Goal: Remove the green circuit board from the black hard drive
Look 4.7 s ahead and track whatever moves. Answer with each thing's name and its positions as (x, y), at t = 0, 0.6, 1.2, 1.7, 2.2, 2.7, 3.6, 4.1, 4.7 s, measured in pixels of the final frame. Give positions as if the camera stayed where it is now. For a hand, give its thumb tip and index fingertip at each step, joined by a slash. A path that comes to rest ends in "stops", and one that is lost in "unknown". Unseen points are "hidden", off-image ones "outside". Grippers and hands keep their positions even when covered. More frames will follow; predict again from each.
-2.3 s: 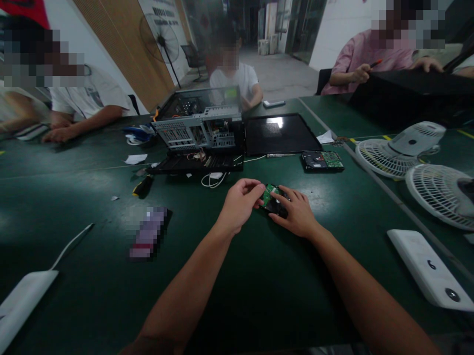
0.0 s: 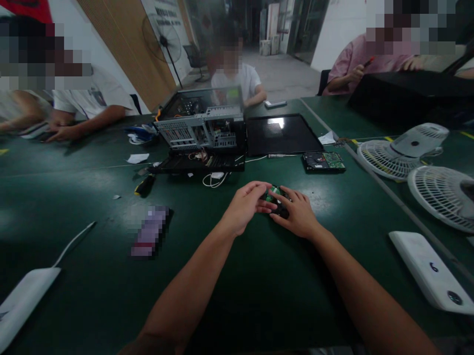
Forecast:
black hard drive: (279, 206) (278, 206) (279, 205) (280, 206) (280, 206) (277, 205) (278, 205) (278, 200) (287, 218)
screwdriver with dark green handle: hidden hidden hidden hidden hidden hidden (259, 186) (241, 217) (252, 225)
left hand: (266, 185)/(272, 186) (269, 187)/(272, 188) (270, 187)/(269, 187) (268, 185)/(267, 186) (267, 185)/(270, 185) (265, 189)/(269, 187) (267, 188)/(267, 179) (257, 201)/(252, 201) (270, 214)/(268, 216)
right hand: (274, 213)/(272, 193) (274, 213)/(273, 194) (274, 214)/(273, 194) (274, 214)/(273, 194) (274, 214)/(273, 195) (274, 214)/(273, 194) (274, 215)/(276, 188) (276, 210)/(286, 184) (308, 206)/(296, 198)

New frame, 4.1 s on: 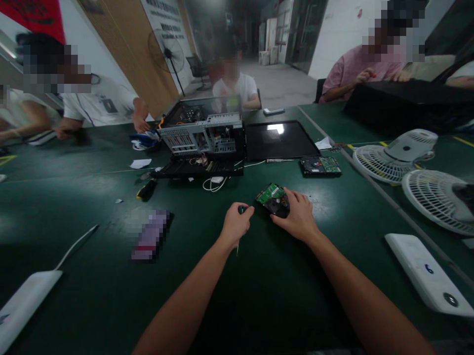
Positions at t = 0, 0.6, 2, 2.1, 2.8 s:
black hard drive: (276, 202) (284, 219) (369, 194) stops
green circuit board: (270, 194) (273, 199) (356, 182) (353, 182) (326, 190)
screwdriver with dark green handle: (240, 219) (251, 227) (252, 231) stops
left hand: (255, 203)/(251, 204) (268, 215)/(267, 217) (272, 221)/(271, 217) (271, 220)/(271, 217) (269, 217)/(269, 210)
right hand: (275, 212)/(284, 186) (304, 208)/(293, 200) (380, 179)/(364, 182) (372, 181)/(360, 185) (373, 183)/(362, 181)

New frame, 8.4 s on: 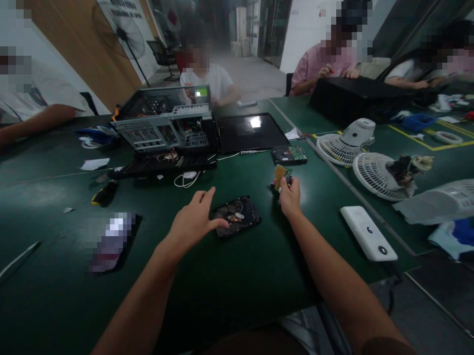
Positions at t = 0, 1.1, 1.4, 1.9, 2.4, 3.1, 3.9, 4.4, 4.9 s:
black hard drive: (236, 217) (239, 209) (238, 208) (235, 207) (235, 207) (237, 204) (239, 205) (238, 206) (217, 202)
green circuit board: hidden (262, 186) (264, 186) (263, 189) (250, 197) (249, 199) (248, 201) (245, 204) hidden
screwdriver with dark green handle: hidden hidden hidden hidden (222, 196) (235, 200) hidden hidden (245, 190)
left hand: (228, 220)/(216, 187) (228, 228)/(220, 192) (226, 228)/(221, 191) (223, 225)/(218, 189) (234, 192)/(233, 185) (243, 204)/(244, 204) (242, 206)/(243, 203) (239, 202)/(241, 198) (250, 186)/(256, 178)

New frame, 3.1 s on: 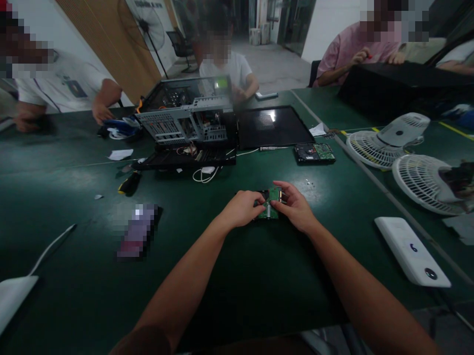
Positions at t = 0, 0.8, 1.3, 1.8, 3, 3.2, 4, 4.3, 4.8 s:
black hard drive: (260, 207) (261, 208) (260, 209) (241, 204) (255, 210) (255, 209) stops
screwdriver with dark green handle: (257, 202) hidden hidden (273, 194) (313, 190) (289, 196) (287, 193) (298, 180) (300, 181)
left hand: (266, 207)/(267, 206) (264, 209)/(265, 206) (261, 204)/(263, 200) (280, 191)/(286, 182) (277, 230)/(278, 213) (277, 229)/(278, 215) (276, 229)/(278, 214) (270, 226)/(277, 214) (270, 225)/(276, 212)
right hand: (272, 203)/(273, 184) (271, 203)/(271, 183) (270, 203)/(271, 186) (270, 216)/(268, 198) (307, 188)/(307, 187) (282, 196)/(281, 196) (277, 193)/(279, 193) (288, 180)/(287, 173) (290, 180)/(310, 161)

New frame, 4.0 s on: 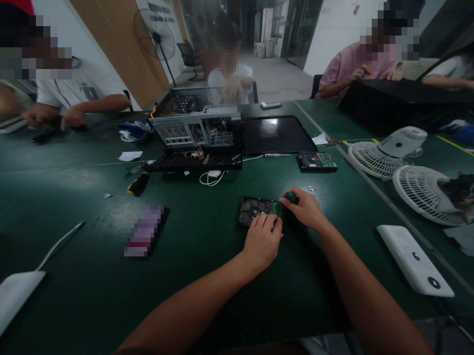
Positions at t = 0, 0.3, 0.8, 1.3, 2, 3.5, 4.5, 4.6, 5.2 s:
screwdriver with dark green handle: (291, 197) (303, 185) (304, 187) (300, 187) (293, 186) (289, 189) stops
right hand: (282, 198)/(283, 198) (293, 185)/(292, 178) (295, 185)/(315, 167) (295, 189)/(307, 170) (287, 194)/(301, 174) (286, 195)/(297, 178) stops

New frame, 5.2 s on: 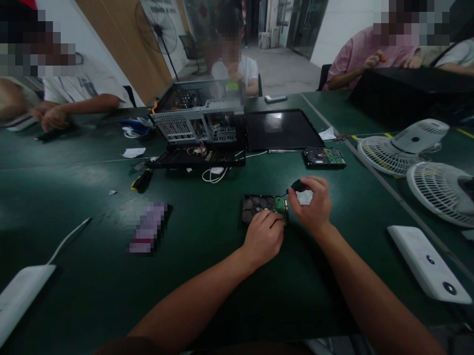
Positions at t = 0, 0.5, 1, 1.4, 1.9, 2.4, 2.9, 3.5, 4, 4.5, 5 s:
black hard drive: (264, 209) (264, 209) (263, 209) (264, 210) (264, 209) (263, 209) (263, 209) (263, 207) (273, 214) (266, 207) (265, 207)
screwdriver with dark green handle: (295, 187) (297, 186) (294, 185) (296, 187) (295, 186) (294, 185) (294, 186) (293, 184) (286, 184) (274, 180) (269, 179)
left hand: (282, 228)/(287, 224) (282, 228)/(286, 225) (283, 228)/(286, 224) (282, 228)/(286, 225) (282, 228)/(286, 224) (282, 228)/(286, 224) (279, 226)/(287, 219) (279, 223)/(287, 216) (296, 185)/(291, 175) (273, 171)/(278, 164) (277, 173)/(281, 166)
right hand: (292, 191)/(301, 178) (292, 192)/(304, 178) (292, 191)/(303, 179) (294, 192)/(304, 179) (293, 193)/(302, 178) (292, 192)/(303, 177) (292, 192)/(302, 178) (291, 191)/(306, 172) (287, 191)/(297, 173) (277, 209)/(283, 196) (277, 205)/(279, 193)

